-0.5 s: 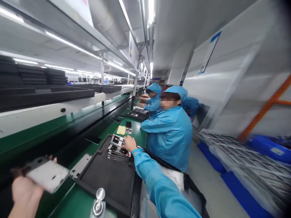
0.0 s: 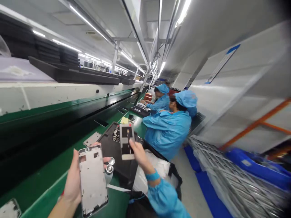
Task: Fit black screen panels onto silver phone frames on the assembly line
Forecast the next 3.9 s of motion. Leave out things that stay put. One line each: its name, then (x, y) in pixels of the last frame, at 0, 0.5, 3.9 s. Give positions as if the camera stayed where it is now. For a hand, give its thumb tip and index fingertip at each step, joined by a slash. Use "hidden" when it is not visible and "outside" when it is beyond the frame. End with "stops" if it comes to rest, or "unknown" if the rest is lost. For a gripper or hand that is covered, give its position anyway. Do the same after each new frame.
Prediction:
silver phone frame: (93, 180) (107, 184) (60, 206)
black screen panel: (127, 142) (113, 156) hidden
left hand: (80, 148)/(95, 144) (107, 172)/(114, 154) (38, 157)/(78, 146)

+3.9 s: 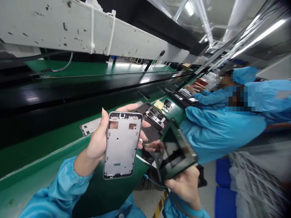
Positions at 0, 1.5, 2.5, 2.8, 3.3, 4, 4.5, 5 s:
silver phone frame: (122, 145) (120, 127) (111, 127) (115, 125) (108, 118) (126, 145) (106, 111) (124, 104)
black screen panel: hidden (123, 126) (111, 126) (115, 124) (108, 118) (126, 145) (106, 110) (124, 104)
left hand: (107, 101)/(138, 104) (122, 109)/(127, 102) (97, 93)/(112, 98) (91, 94)/(111, 97) (80, 93)/(99, 92) (137, 114)/(143, 121) (103, 88)/(112, 93) unknown

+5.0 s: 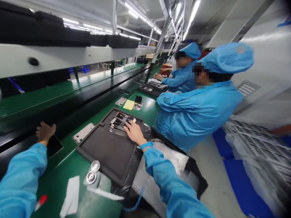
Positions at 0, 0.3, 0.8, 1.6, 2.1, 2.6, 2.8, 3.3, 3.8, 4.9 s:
silver phone frame: (121, 102) (121, 102) (124, 102) (108, 93) (62, 123) (44, 187) (60, 215) (82, 175) (84, 173) (31, 184)
black screen panel: (121, 124) (121, 124) (121, 124) (121, 124) (123, 124) (96, 142) (43, 196) (35, 171) (22, 186) outside
right hand: (124, 126)/(123, 124) (123, 133)/(124, 126) (122, 137)/(124, 128) (124, 134)/(124, 128) (125, 128)/(130, 124) (103, 139)/(112, 138) (53, 185)/(77, 160) (59, 160)/(83, 144) (53, 163)/(73, 152) (46, 180)/(45, 178)

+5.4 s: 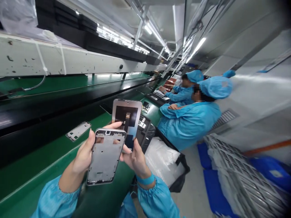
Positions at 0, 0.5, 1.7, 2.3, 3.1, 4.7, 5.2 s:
silver phone frame: (105, 156) (102, 140) (100, 136) (100, 136) (112, 154) hidden hidden
black screen panel: (126, 123) (140, 135) (109, 135) (104, 135) (112, 153) hidden hidden
left hand: (92, 127)/(118, 122) (80, 114)/(99, 107) (93, 121)/(94, 115) (99, 125)/(100, 117) (109, 122)/(118, 126) unknown
right hand: (134, 138)/(113, 137) (137, 156)/(127, 141) (108, 157)/(111, 130) (101, 156)/(103, 134) (120, 126)/(116, 139) (139, 121)/(137, 127) (139, 118)/(140, 115)

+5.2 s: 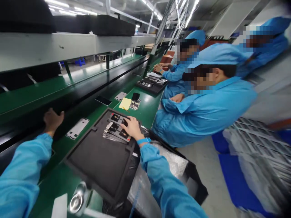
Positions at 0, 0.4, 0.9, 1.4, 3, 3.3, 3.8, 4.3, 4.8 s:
silver phone frame: (121, 96) (121, 96) (124, 96) hidden (16, 197) outside (31, 212) (14, 208) outside
black screen panel: (121, 120) (119, 122) (123, 125) (120, 121) outside outside outside outside outside
left hand: (64, 112)/(57, 108) (120, 101)/(114, 93) (123, 96)/(119, 91) unknown
right hand: (121, 124)/(123, 118) (121, 127)/(125, 119) (120, 131)/(125, 122) (119, 127)/(125, 123) outside outside/(6, 208) outside outside outside

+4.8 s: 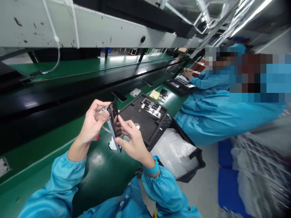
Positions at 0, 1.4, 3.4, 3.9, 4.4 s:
silver phone frame: (110, 127) (107, 125) (104, 101) hidden hidden
black screen panel: (115, 124) (107, 124) (104, 100) hidden hidden
silver phone frame: (135, 93) (135, 93) (135, 93) (158, 80) hidden
black screen panel: hidden hidden (145, 111) (145, 117) (144, 125)
left hand: (110, 110)/(108, 106) (80, 95)/(100, 97) unknown
right hand: (114, 139)/(117, 114) (120, 139)/(120, 154) (149, 120)/(151, 112) (146, 123)/(143, 109) (137, 121)/(137, 125)

